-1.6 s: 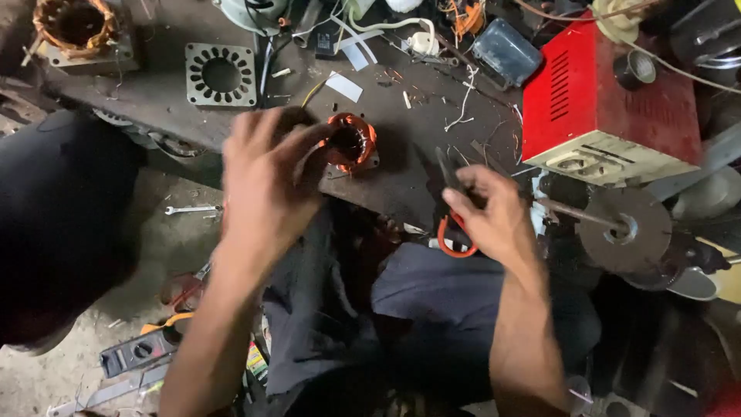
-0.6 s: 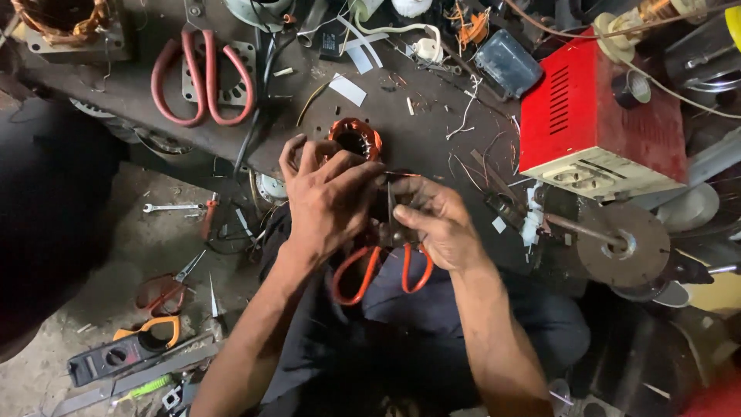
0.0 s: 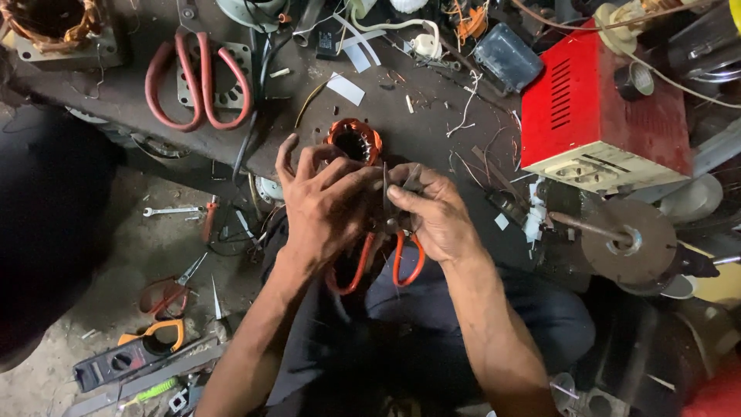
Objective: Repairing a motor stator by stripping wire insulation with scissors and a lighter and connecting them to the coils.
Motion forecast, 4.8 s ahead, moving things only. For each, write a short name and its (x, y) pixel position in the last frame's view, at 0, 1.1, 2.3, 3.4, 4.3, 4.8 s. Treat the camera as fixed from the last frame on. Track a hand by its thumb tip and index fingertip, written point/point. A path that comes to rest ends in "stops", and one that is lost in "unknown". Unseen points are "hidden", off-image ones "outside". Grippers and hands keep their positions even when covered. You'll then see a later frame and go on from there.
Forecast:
orange-handled scissors: (386, 231) (385, 230) (380, 236) (382, 233) (381, 242) (457, 227)
left hand: (378, 180)/(374, 180) (374, 175)/(368, 177) (370, 173)/(364, 179) (371, 177)/(368, 180) (371, 185)/(370, 181) (378, 199)/(383, 185)
right hand: (388, 191)/(390, 176) (387, 190)/(386, 180) (384, 192)/(383, 180) (391, 196)/(387, 181) (391, 202)/(390, 188) (447, 204)/(461, 169)

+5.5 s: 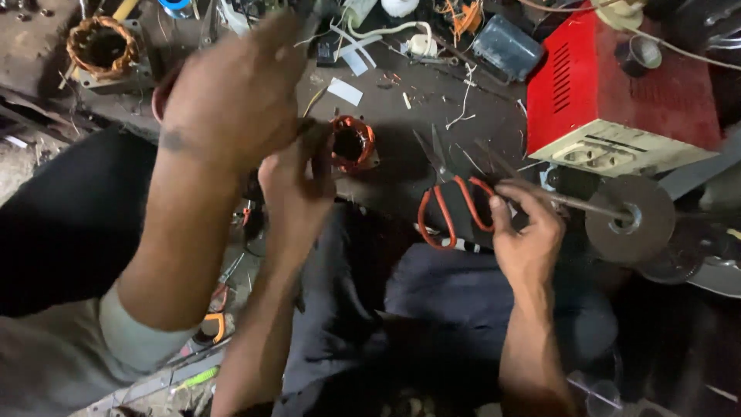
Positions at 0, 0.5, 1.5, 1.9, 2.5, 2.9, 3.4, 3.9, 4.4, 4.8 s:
short yellow wire: (314, 100) hidden hidden (347, 274) (348, 288) (349, 298) (350, 310) stops
left hand: (329, 134)/(331, 130) (356, 94)/(360, 102) (305, 103)/(329, 88) (342, 284)/(349, 289) (334, 318)/(343, 318) (346, 313)/(355, 328) (339, 313)/(347, 327) (345, 313)/(352, 319) (349, 326)/(347, 294) (342, 317)/(343, 318)
right hand: (494, 197)/(497, 185) (505, 199)/(504, 194) (503, 219)/(501, 214) (373, 287)/(364, 279) (346, 306)/(353, 303) (351, 306)/(356, 303) (350, 303)/(349, 304) (353, 303)/(353, 306) (348, 306)/(352, 310) (350, 319)/(346, 291)

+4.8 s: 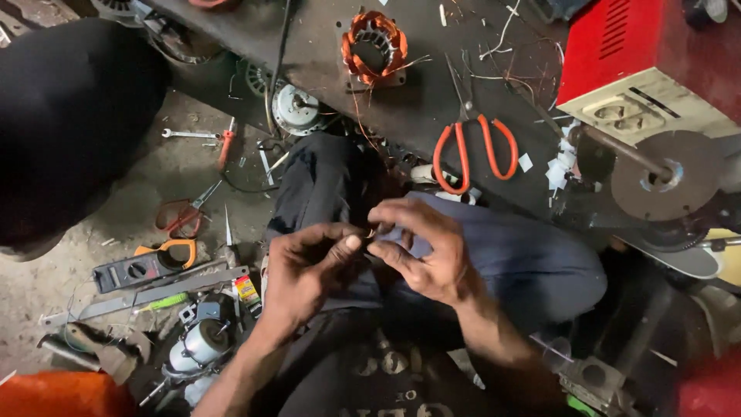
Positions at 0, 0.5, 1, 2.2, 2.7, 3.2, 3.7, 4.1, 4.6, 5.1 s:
short yellow wire: (368, 235) hidden hidden hidden (403, 58) (406, 57) stops
left hand: (362, 238)/(362, 239) (362, 253)/(372, 247) (366, 250)/(364, 258) (388, 58)/(391, 40) (404, 56)/(402, 55) (402, 55)/(397, 61) (402, 59)/(400, 66) (402, 57)/(400, 64) (403, 50)/(401, 62) (405, 51)/(401, 62)
right hand: (371, 241)/(371, 209) (373, 242)/(376, 255) (373, 247)/(366, 243) (432, 75)/(431, 58) (428, 54)/(437, 51) (423, 34)/(428, 34) (415, 27)/(418, 32) (408, 26)/(412, 32) (416, 77)/(412, 80) (427, 57)/(420, 53)

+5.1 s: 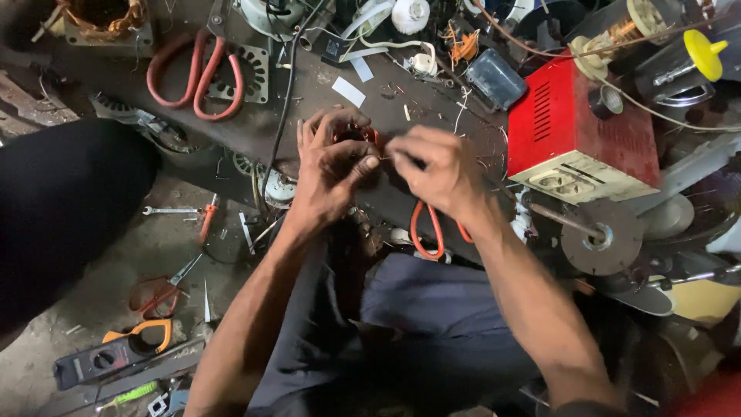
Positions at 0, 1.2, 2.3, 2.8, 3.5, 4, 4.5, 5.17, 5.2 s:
right hand: (395, 154)/(389, 151) (391, 177)/(384, 176) (399, 149)/(393, 148) (396, 174)/(392, 173) (394, 144)/(392, 146) (393, 164)/(394, 151) (384, 159)/(389, 154) (383, 159)/(382, 161) (382, 160)/(382, 162)

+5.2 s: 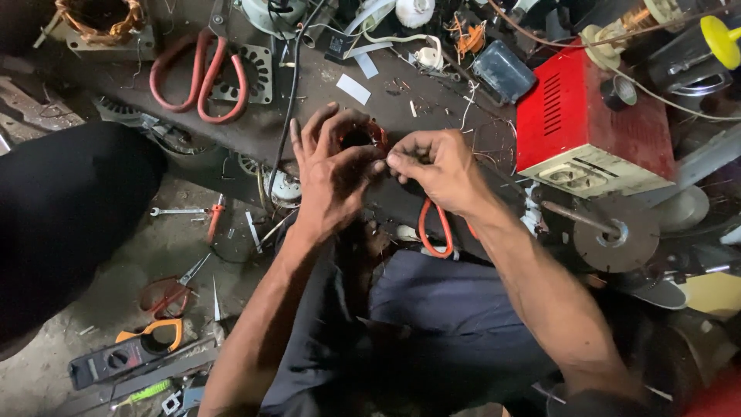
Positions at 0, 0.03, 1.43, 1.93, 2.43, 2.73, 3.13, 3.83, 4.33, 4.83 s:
right hand: (389, 160)/(389, 162) (389, 161)/(388, 162) (397, 163)/(396, 155) (392, 174)/(400, 149) (390, 163)/(390, 172) (398, 165)/(398, 160) (391, 176)/(402, 148) (397, 166)/(395, 156) (401, 167)/(394, 158) (395, 168)/(394, 174)

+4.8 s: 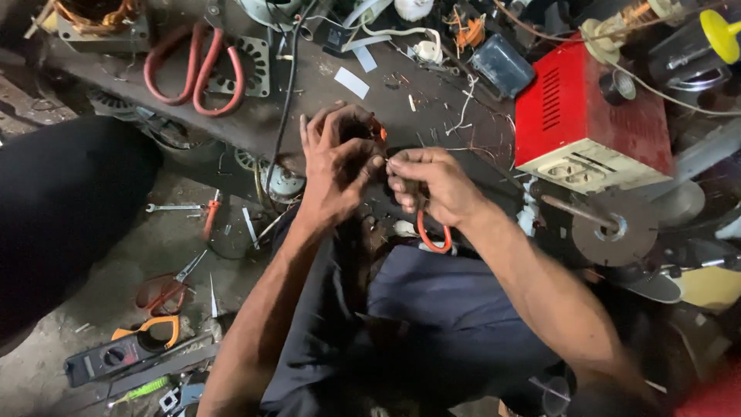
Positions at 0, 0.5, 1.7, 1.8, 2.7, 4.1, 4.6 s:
orange-handled scissors: (434, 225) (434, 225) (434, 225) (434, 225) (455, 194) (427, 228) (422, 226)
left hand: (384, 159)/(378, 158) (385, 159)/(379, 160) (384, 157)/(378, 157) (386, 159)/(379, 159) (401, 176)/(396, 152) (411, 167)/(402, 167) (409, 169)/(401, 171)
right hand: (392, 163)/(392, 170) (395, 157)/(390, 168) (390, 163)/(393, 165) (391, 163)/(390, 150) (453, 220)/(474, 189) (407, 229)/(409, 249) (406, 229)/(411, 249)

